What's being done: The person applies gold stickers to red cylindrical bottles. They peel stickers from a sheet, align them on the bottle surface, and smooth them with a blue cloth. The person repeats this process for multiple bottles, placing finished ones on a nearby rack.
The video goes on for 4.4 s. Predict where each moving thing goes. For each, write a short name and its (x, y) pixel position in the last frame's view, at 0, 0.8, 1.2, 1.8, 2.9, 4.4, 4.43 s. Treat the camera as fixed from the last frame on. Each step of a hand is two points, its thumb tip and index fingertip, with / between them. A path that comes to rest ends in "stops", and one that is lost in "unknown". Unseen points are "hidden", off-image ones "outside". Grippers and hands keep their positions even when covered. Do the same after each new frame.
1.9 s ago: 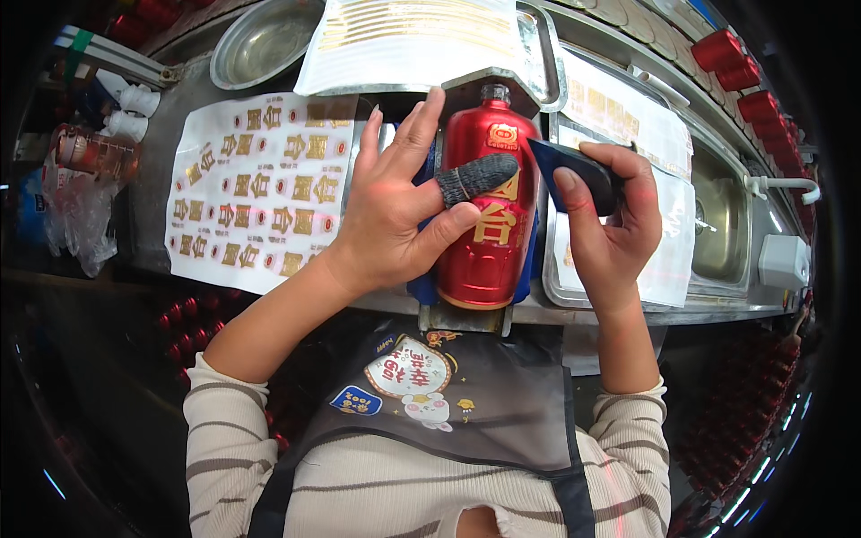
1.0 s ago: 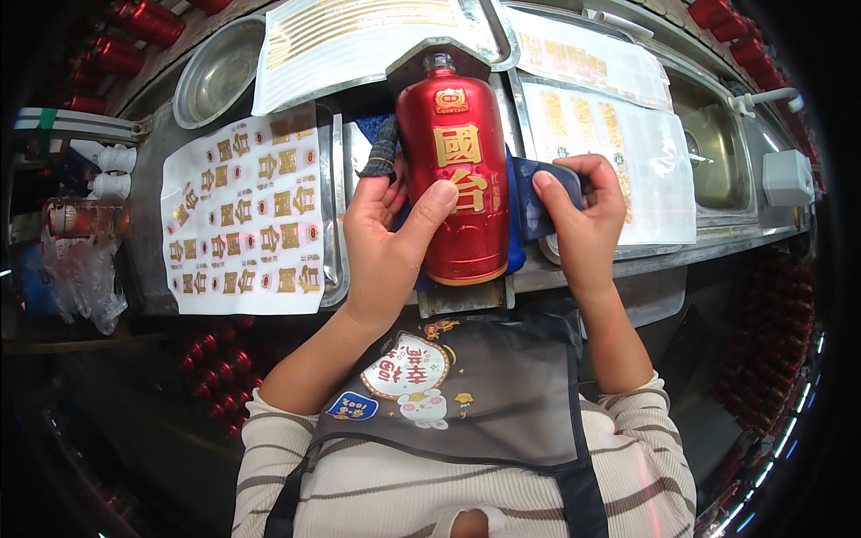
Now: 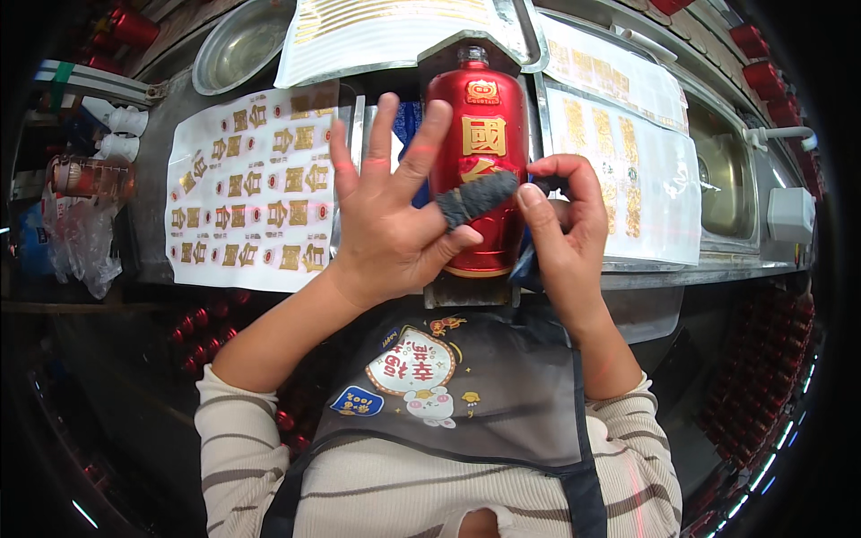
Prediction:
blue scraper card: (529, 262) (515, 260) (516, 258) (552, 113) (568, 194) hidden hidden
gold dragon sticker with green emblem: (631, 175) (631, 175) (631, 175) (631, 175) (631, 175) (602, 295) (591, 306)
left hand: (481, 230)/(462, 200) (447, 218)/(447, 180) (478, 157)/(437, 141) (485, 267)/(467, 245) (483, 194)/(433, 132) (577, 308)/(549, 274) (541, 310)/(523, 279)
right hand: (521, 191)/(531, 177) (503, 197)/(531, 173) (507, 197)/(533, 174) (552, 123)/(570, 84) (561, 191)/(568, 168) (660, 314)/(688, 300) (642, 311)/(669, 299)

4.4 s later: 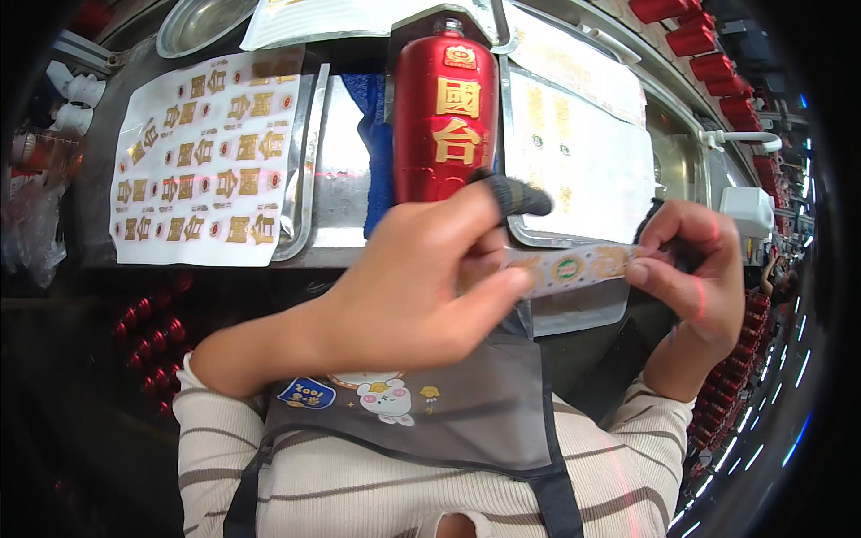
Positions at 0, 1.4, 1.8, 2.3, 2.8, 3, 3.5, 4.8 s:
blue scraper card: hidden (537, 259) (534, 258) (514, 261) (522, 260) (527, 257) (542, 256) (490, 245)
gold dragon sticker with green emblem: (568, 268) (453, 199) (453, 200) (452, 201) (456, 200) (455, 199) (458, 195) (463, 197)
left hand: (519, 270)/(496, 239) (387, 174)/(374, 158) (392, 172)/(377, 158) (423, 187)/(398, 118) (424, 188)/(403, 121) (423, 193)/(400, 121) (404, 194)/(383, 124) (430, 213)/(406, 140)
right hand: (621, 270)/(646, 259) (501, 195)/(509, 195) (498, 195)/(506, 191) (482, 190)/(496, 151) (489, 186)/(498, 149) (493, 187)/(500, 148) (540, 180)/(531, 154) (486, 261)/(484, 244)

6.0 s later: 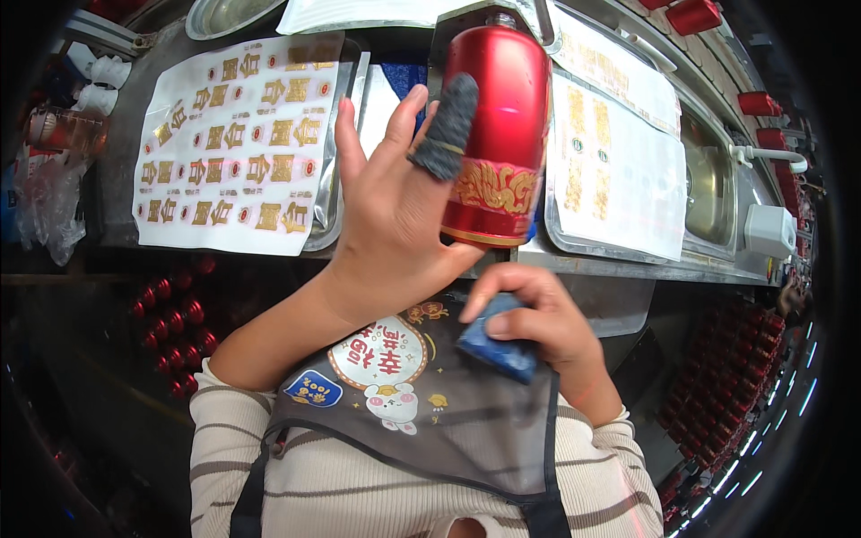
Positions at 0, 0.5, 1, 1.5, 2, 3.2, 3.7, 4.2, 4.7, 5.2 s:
red bottle with gold characters: (495, 128) (492, 127) (489, 129) (489, 131) (486, 122) (475, 131) (466, 128) (470, 122) (479, 127) (492, 125)
blue scraper card: (498, 343) (553, 221) (524, 244) (471, 245) (550, 192) (506, 273) (528, 260) (512, 204) (551, 231) (568, 218)
gold dragon sticker with green emblem: (498, 187) (503, 191) (500, 189) (498, 188) (513, 193) (475, 195) (471, 193) (443, 190) (471, 190) (492, 188)
left hand: (485, 230)/(474, 113) (482, 185)/(450, 103) (433, 154)/(430, 117) (399, 199)/(411, 142) (493, 244)/(503, 154) (483, 245)/(468, 169) (479, 243)/(450, 169) (471, 231)/(444, 150) (481, 237)/(456, 150) (482, 222)/(484, 126)
right hand: (495, 318)/(466, 285) (542, 222)/(574, 199) (491, 234)/(501, 209) (475, 286)/(454, 265) (538, 207)/(553, 180) (524, 252)/(533, 236) (515, 190)/(521, 191) (502, 200)/(524, 177) (549, 205)/(572, 196) (529, 230)/(557, 216)

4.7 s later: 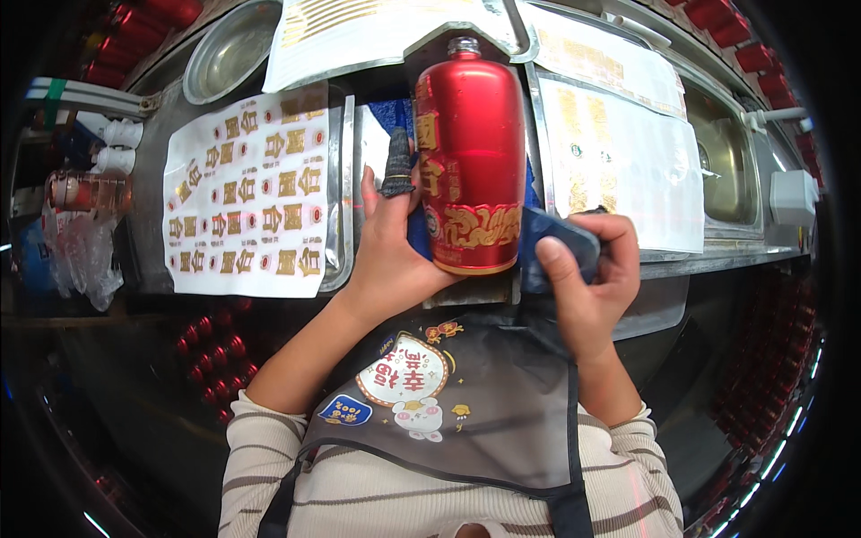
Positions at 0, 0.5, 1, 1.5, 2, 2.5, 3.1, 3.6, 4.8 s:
red bottle with gold characters: (471, 159) (481, 156) (479, 154) (479, 161) (496, 163) (515, 167) (231, 346) hidden hidden
blue scraper card: (554, 250) (564, 240) (518, 239) (567, 214) (607, 248) hidden hidden (556, 354) (601, 272)
gold dragon sticker with green emblem: (468, 225) (484, 224) (480, 227) (480, 232) (468, 229) (497, 230) hidden hidden hidden
left hand: (488, 265)/(453, 184) (487, 251)/(470, 162) (487, 248)/(455, 153) (507, 281)/(464, 153) (402, 56)/(422, 94) (436, 34)/(443, 48) (230, 334)/(222, 338) (257, 294)/(246, 289) unknown
right hand: (549, 226)/(571, 211) (530, 255)/(552, 240) (507, 280)/(486, 263) (549, 209)/(564, 198) (606, 213)/(601, 198) (493, 273)/(539, 163) (411, 338)/(339, 248) (519, 296)/(522, 193) (585, 213)/(584, 159)

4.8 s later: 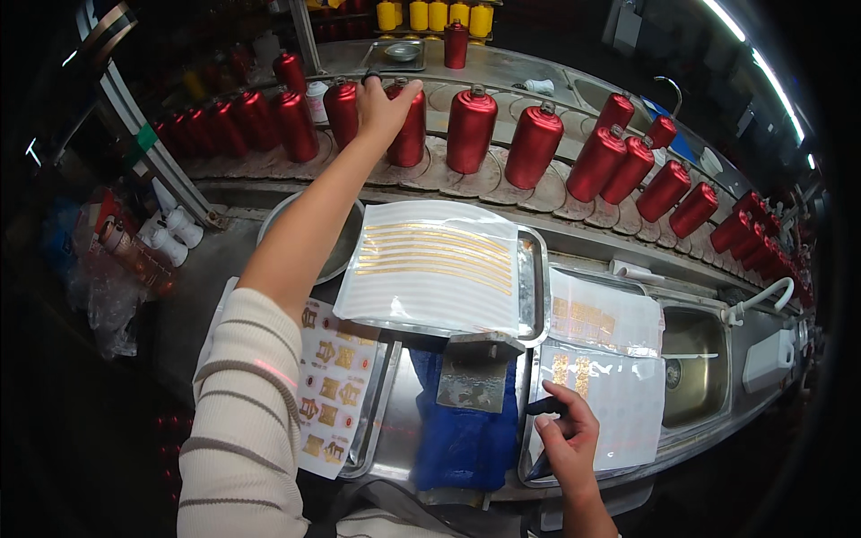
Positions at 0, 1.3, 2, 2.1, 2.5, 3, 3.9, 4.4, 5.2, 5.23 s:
blue scraper card: (543, 464) (564, 451) hidden hidden hidden (550, 464) (580, 475) (594, 445) (570, 509) (562, 511)
plain red bottle: (406, 128) (500, 143) (518, 339) (508, 375) (510, 435) (518, 407) stops
thin gold sticker strip: hidden hidden hidden hidden hidden hidden (455, 267) (447, 274) (509, 468) (502, 469)
left hand: (417, 88)/(378, 82) (512, 107)/(493, 107) (498, 204)/(526, 227) (473, 250)/(512, 269) (548, 402)/(496, 382) (539, 378)/(513, 355) (382, 271)/(352, 261) (370, 263)/(351, 244) (494, 462)/(483, 415) (487, 467)/(475, 426)
right hand: (540, 423)/(548, 386) (564, 409)/(569, 382) (495, 432)/(531, 343) (486, 459)/(532, 364) (526, 495)/(530, 449) (528, 472)/(555, 413) (573, 441)/(576, 399) (589, 401)/(590, 359) (553, 471)/(556, 471) (541, 474)/(545, 475)

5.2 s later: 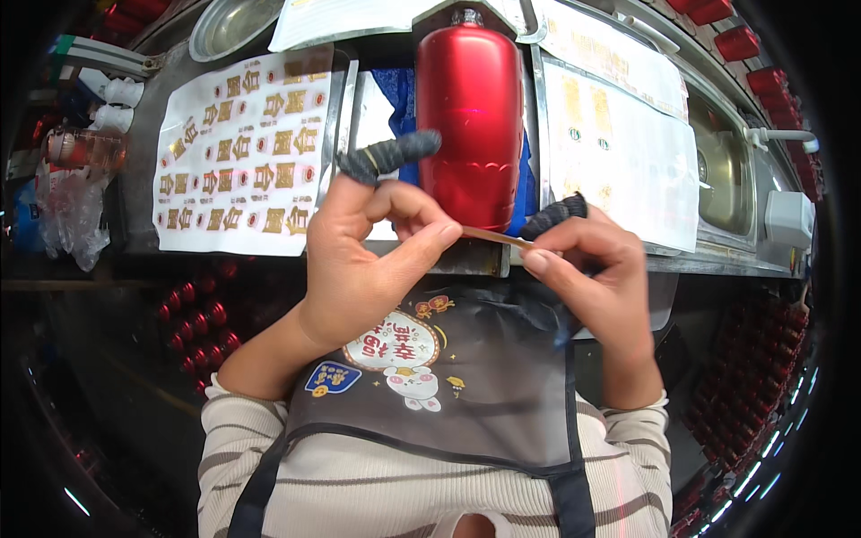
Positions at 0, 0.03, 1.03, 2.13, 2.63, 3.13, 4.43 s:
blue scraper card: (565, 323) (555, 321) (545, 303) (529, 303) (521, 301) (524, 295) (552, 297)
thin gold sticker strip: (492, 237) (485, 237) (501, 219) (504, 220) (480, 216) (478, 208) (479, 208)
left hand: (454, 219)/(431, 140) (448, 227)/(426, 160) (460, 222)/(424, 135) (474, 226)/(444, 156) (446, 243)/(431, 189) (441, 262)/(425, 231) (431, 248)/(426, 208)
right hand: (546, 251)/(553, 253) (531, 252)/(538, 256) (523, 228)/(531, 237) (513, 226)/(532, 240) (508, 220)/(525, 235) (505, 216)/(521, 227) (524, 219)/(527, 225)

